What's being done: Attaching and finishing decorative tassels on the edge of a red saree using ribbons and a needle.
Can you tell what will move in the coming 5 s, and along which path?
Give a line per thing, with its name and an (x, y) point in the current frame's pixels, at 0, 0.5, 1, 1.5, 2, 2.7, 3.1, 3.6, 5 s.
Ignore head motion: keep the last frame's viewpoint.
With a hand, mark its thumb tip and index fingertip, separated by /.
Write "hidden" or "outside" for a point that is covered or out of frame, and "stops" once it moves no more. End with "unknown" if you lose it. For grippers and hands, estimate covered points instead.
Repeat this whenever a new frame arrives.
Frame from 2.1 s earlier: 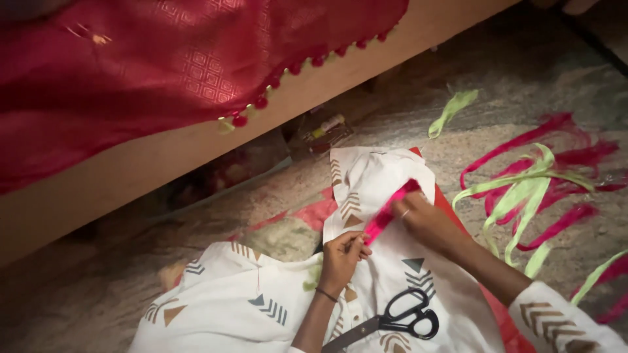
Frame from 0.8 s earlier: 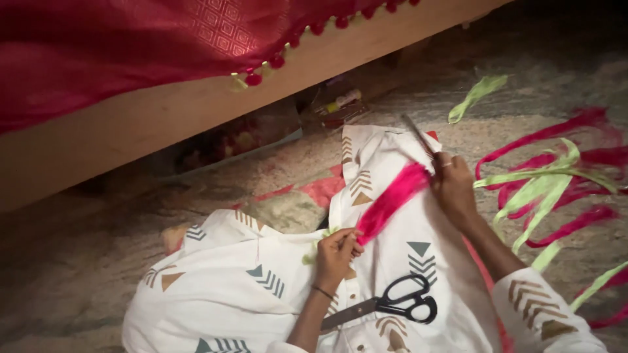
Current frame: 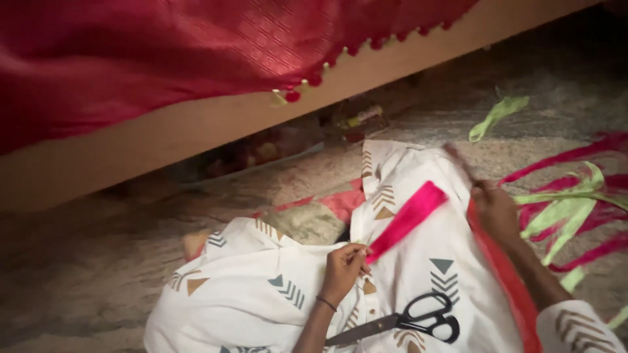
pink silk thread bundle: (407, 218) (342, 214) (285, 173) (287, 160) (279, 157) (273, 176) (264, 154) (257, 158) (251, 58)
brown comb: (461, 165) (284, 277) stops
red saree with gold pattern: (226, 44) (226, 44) (222, 51) (221, 55) (221, 53) (225, 52) (232, 57) (228, 55) (223, 57)
left hand: (363, 249)/(369, 252) (321, 192)/(325, 189) (257, 115)/(260, 120) (253, 119)/(253, 120) (251, 120)/(253, 121) (244, 114)/(250, 122) (251, 114)/(254, 122) (244, 91)/(254, 108) (242, 111)/(261, 104)
right hand: (473, 197)/(466, 196) (333, 190)/(328, 181) (287, 141)/(283, 137) (277, 134)/(278, 134) (274, 134)/(272, 130) (270, 133)/(268, 127) (256, 117)/(270, 91) (242, 121)/(239, 117) outside

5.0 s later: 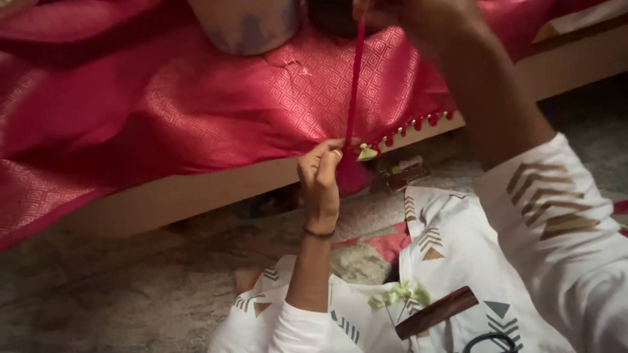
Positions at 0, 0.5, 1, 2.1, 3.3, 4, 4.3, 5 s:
pink silk thread bundle: (353, 108) (353, 83) hidden (338, 192) (349, 190) (355, 185) (346, 190) (351, 191)
brown comb: (437, 313) (437, 313) (437, 313) (437, 313) hidden (439, 179) (407, 213) (429, 325)
red saree with gold pattern: (294, 100) (294, 99) (299, 88) stops
left hand: (335, 151)/(349, 145) (340, 153)/(352, 145) (343, 153)/(336, 143) (336, 162)/(346, 164) (335, 153)/(341, 155) (347, 154)/(354, 158) (347, 155)/(358, 160) (331, 164)/(340, 160)

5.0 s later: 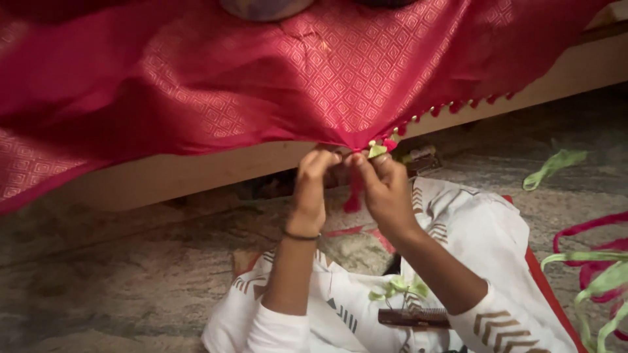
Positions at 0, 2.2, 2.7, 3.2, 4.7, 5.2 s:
red saree with gold pattern: (309, 78) (295, 75) (297, 77) (295, 84) (299, 80) (295, 78)
left hand: (336, 156)/(345, 153) (346, 149)/(342, 144) (346, 149)/(346, 147) (345, 150)/(343, 147) (344, 156)/(349, 154) (338, 161)/(332, 154)

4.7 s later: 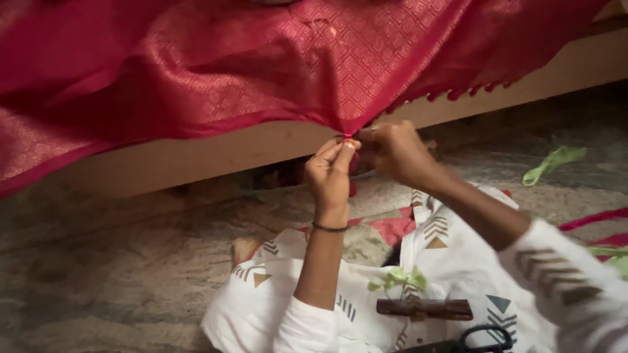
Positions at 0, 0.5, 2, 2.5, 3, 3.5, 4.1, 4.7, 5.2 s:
pink silk thread bundle: (352, 175) hidden (347, 153) (350, 164) (353, 174) (354, 174) (359, 166) (368, 164) (361, 160)
red saree with gold pattern: (309, 67) (305, 65) (311, 63) (327, 67) (317, 64) (316, 61) (320, 62) stops
left hand: (351, 145)/(356, 143) (345, 150)/(340, 143) (346, 149)/(347, 146) (360, 151)/(360, 145) (354, 142)/(353, 147) (358, 146)/(356, 150) (354, 141)/(355, 131) (359, 133)/(355, 131) (349, 126)/(351, 129)
right hand: (366, 152)/(354, 140) (324, 129)/(321, 128) (353, 151)/(350, 140) (375, 156)/(367, 143) (374, 134)/(375, 137) (369, 141)/(363, 139) (374, 130)/(369, 133) (375, 136)/(372, 127) (377, 137)/(378, 137)

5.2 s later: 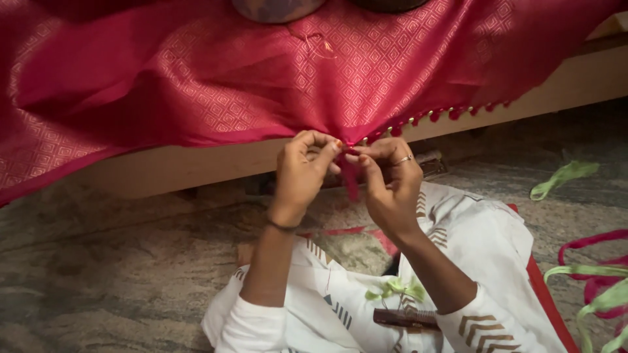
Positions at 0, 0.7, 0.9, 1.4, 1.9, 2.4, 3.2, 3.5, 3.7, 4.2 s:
pink silk thread bundle: (350, 176) (351, 183) (355, 180) (350, 185) (364, 186) (316, 138) (333, 155) (354, 157) (369, 174) hidden
red saree with gold pattern: (312, 78) (309, 84) (308, 82) (306, 82) (312, 81) (310, 87) (301, 90) (307, 85) (304, 84) (317, 83)
left hand: (337, 143)/(340, 146) (348, 152)/(344, 150) (343, 150)/(338, 149) (345, 152)/(345, 153) (344, 145)/(367, 155) (270, 145)/(283, 164) (322, 141)/(319, 147) (349, 139)/(354, 135) (352, 146)/(352, 148) (351, 167)/(350, 155)
right hand: (364, 155)/(364, 155) (363, 151)/(361, 138) (359, 151)/(357, 141) (360, 159)/(359, 156) (382, 141)/(383, 136) (443, 125)/(448, 125) (398, 210)/(402, 190) (396, 212)/(401, 194) (391, 199)/(391, 187) (356, 155)/(347, 158)

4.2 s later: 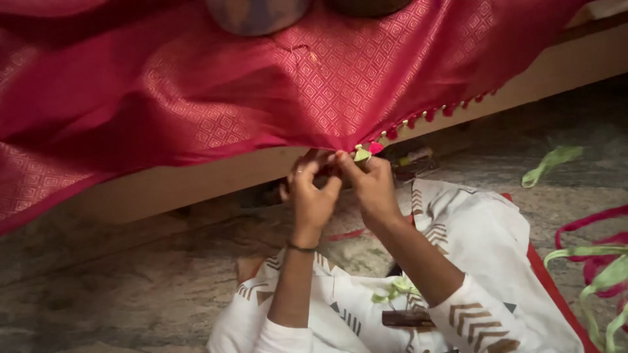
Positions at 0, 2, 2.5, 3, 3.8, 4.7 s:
left hand: (337, 168)/(336, 156) (342, 153)/(338, 153) (341, 153)/(339, 152) (342, 154)/(338, 151) (341, 156)/(347, 157) (336, 164)/(340, 163)

